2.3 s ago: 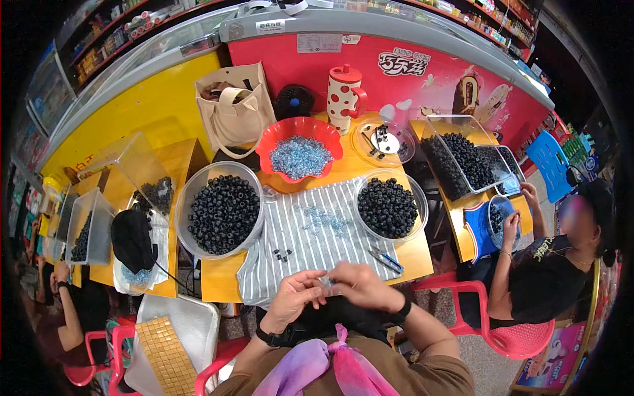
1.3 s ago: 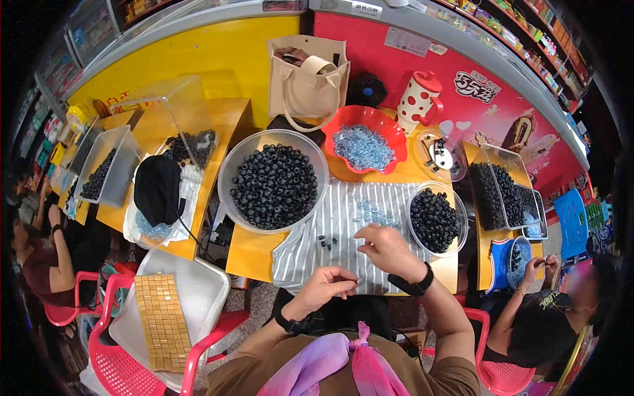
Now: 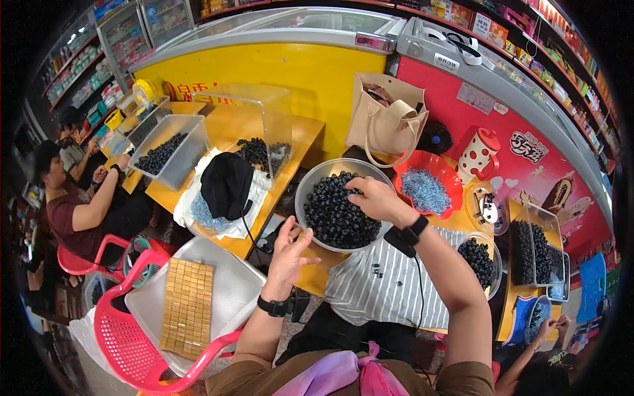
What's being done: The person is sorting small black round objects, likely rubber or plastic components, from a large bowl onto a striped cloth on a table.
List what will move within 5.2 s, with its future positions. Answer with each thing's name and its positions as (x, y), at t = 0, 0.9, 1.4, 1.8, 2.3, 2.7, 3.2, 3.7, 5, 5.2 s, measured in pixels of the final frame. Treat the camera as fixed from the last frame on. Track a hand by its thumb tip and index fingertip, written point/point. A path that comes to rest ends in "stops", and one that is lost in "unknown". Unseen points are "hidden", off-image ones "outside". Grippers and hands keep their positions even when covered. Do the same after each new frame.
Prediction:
large clear round bowl of black parts: (343, 205) (344, 204) (336, 205) (344, 202) (350, 199) (345, 195) (339, 201) (331, 203) stops
handful of small black round parts: hidden hidden hidden hidden hidden (348, 209) (339, 206) (388, 237) (388, 243) (388, 243)
left hand: (307, 232)/(291, 216) (314, 230)/(313, 220) (314, 239)/(310, 207) (317, 243)/(300, 194) (321, 237)/(302, 193) (322, 239)/(300, 197) (321, 238)/(295, 201) (316, 242)/(293, 211) (370, 291)/(374, 282) (370, 287)/(370, 279)
right hand: (350, 196)/(349, 187) (330, 240)/(329, 230) (364, 201)/(366, 196) (381, 242)/(386, 239) (376, 219)/(376, 211) (328, 223)/(336, 196) (328, 209)/(334, 203) (384, 238)/(388, 233) (383, 309)/(387, 305) (388, 299)/(390, 295)

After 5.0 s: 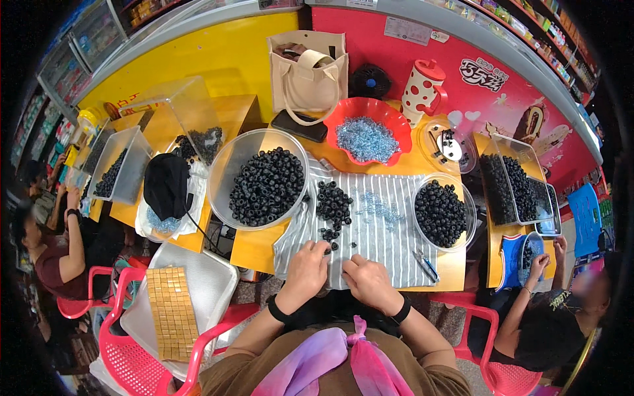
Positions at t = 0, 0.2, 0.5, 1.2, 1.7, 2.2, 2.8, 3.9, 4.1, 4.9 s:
small black round cap: (327, 251) (325, 247) (319, 248) (344, 258) (356, 275) (350, 265) (337, 256) (343, 279) (335, 264) (349, 267)
left hand: (327, 258)/(328, 247) (326, 253)/(324, 245) (324, 254)/(320, 247) (330, 253)/(330, 242) (327, 249)/(328, 252) (340, 266)/(344, 257) (330, 257)/(339, 249) (338, 284)/(345, 279) (328, 266)/(336, 257) (340, 266)/(350, 259)
right hand: (346, 275)/(349, 270) (348, 263)/(350, 258) (350, 253)/(350, 247) (347, 261)/(349, 255) (353, 279)/(360, 275) (350, 270)/(355, 264) (364, 235)/(361, 230) (349, 283)/(355, 283) (354, 254)/(354, 251) (353, 274)/(357, 270)

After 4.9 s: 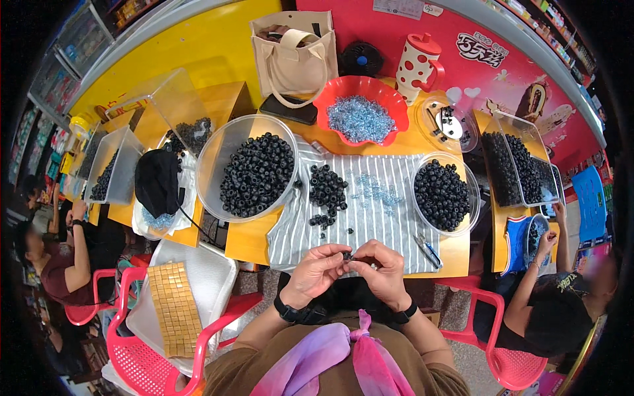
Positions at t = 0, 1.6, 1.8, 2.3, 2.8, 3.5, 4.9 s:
left hand: (338, 255)/(348, 247) (341, 257)/(348, 250) (341, 253)/(349, 248) (341, 256)/(348, 250) (346, 260)/(352, 241) (346, 265)/(353, 247) (318, 248)/(322, 243)
right hand: (351, 264)/(355, 259) (353, 266)/(356, 262) (355, 266)/(358, 263) (350, 266)/(353, 263) (348, 271)/(345, 256) (348, 272)/(347, 261) (328, 224)/(334, 221)

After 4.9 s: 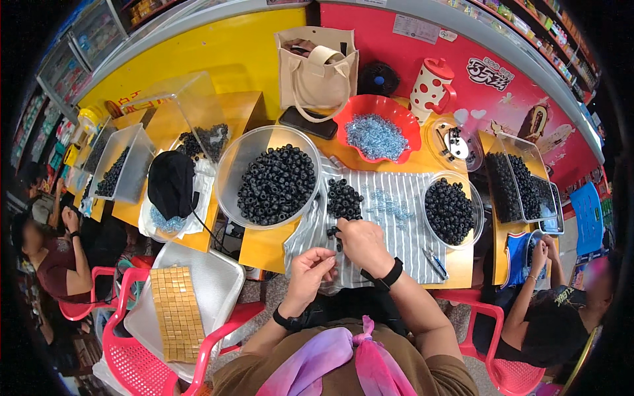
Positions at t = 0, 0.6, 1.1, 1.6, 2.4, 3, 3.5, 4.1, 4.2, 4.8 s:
small black round cap: hidden (353, 268) (347, 258) (353, 260) (374, 274) (373, 267) (374, 268) (375, 268) (375, 269) (366, 256)
left hand: (332, 258)/(335, 254) (347, 266)/(354, 259) (338, 260)/(345, 252) (345, 261)/(352, 253) (371, 267)/(374, 271) (374, 262)/(375, 264) (371, 268)/(375, 267) (372, 270)/(375, 270) (371, 269)/(374, 269) (371, 259)/(373, 259)
right hand: (341, 236)/(347, 233) (364, 270)/(366, 261) (382, 226)/(388, 225) (383, 248)/(388, 245) (384, 272)/(390, 270) (390, 261)/(392, 256) (382, 269)/(382, 265) (383, 271)/(384, 267) (381, 276)/(381, 270) (400, 262)/(402, 259)

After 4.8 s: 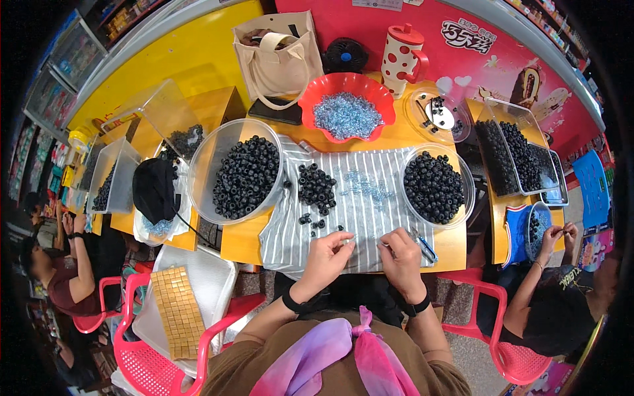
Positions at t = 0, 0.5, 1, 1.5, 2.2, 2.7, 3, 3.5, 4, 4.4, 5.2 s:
small black round cap: (347, 242) (344, 248) (348, 257) (348, 258) (325, 246) (333, 247) (341, 252) (346, 249) (349, 253) (349, 260) (346, 272)
left hand: (352, 245)/(355, 244) (337, 242)/(345, 241) (339, 252)/(348, 247) (342, 253)/(349, 253) (317, 240)/(325, 239) (326, 245)/(335, 239) (333, 249)/(342, 243) (342, 248)/(348, 245) (345, 250)/(351, 242) (343, 254)/(354, 238) (344, 269)/(357, 252)
right hand: (383, 246)/(384, 242) (384, 251)/(386, 249) (356, 263)/(357, 260) (351, 264)/(351, 263) (347, 235)/(348, 231) (340, 256)/(341, 250) (346, 258)/(347, 252) (353, 258)/(356, 256) (350, 260)/(358, 252) (345, 269)/(346, 249) (344, 279)/(345, 270)

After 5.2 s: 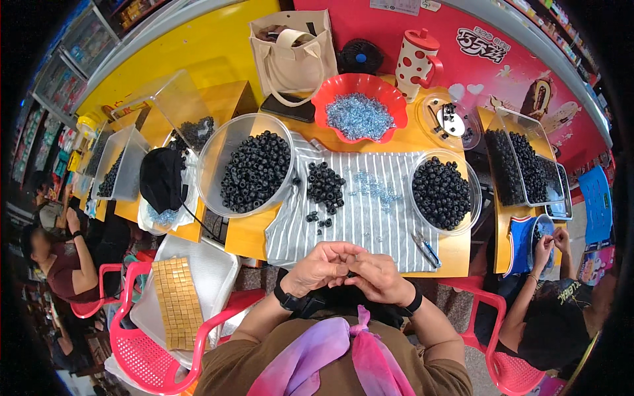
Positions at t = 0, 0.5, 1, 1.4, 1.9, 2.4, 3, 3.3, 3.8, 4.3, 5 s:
blue-handled snips: (425, 250) (425, 250) (425, 250) (425, 250) (425, 250) (425, 250) (425, 250) (424, 247) (422, 242) (367, 261) (359, 260)
small black round cap: hidden hidden (314, 217) (306, 226) (315, 239) (346, 247) (352, 255) (348, 250) (346, 249) stops
left hand: (349, 269)/(363, 253) (351, 269)/(360, 241) (313, 229)/(312, 217) (309, 227)/(305, 219) (317, 243)/(316, 234) (344, 253)/(348, 242) (352, 260)/(348, 254) (348, 256)/(346, 248) (345, 256)/(344, 249) (343, 256)/(344, 248) (342, 252)/(342, 245)
right hand: (348, 279)/(350, 270) (352, 280)/(350, 265) (435, 220)/(440, 208) (365, 261)/(366, 251) (337, 230)/(335, 224) (349, 252)/(349, 246) (366, 256)/(365, 256) (410, 249)/(411, 243) (425, 248)/(425, 247) (372, 258)/(366, 257) (359, 259)/(354, 261)

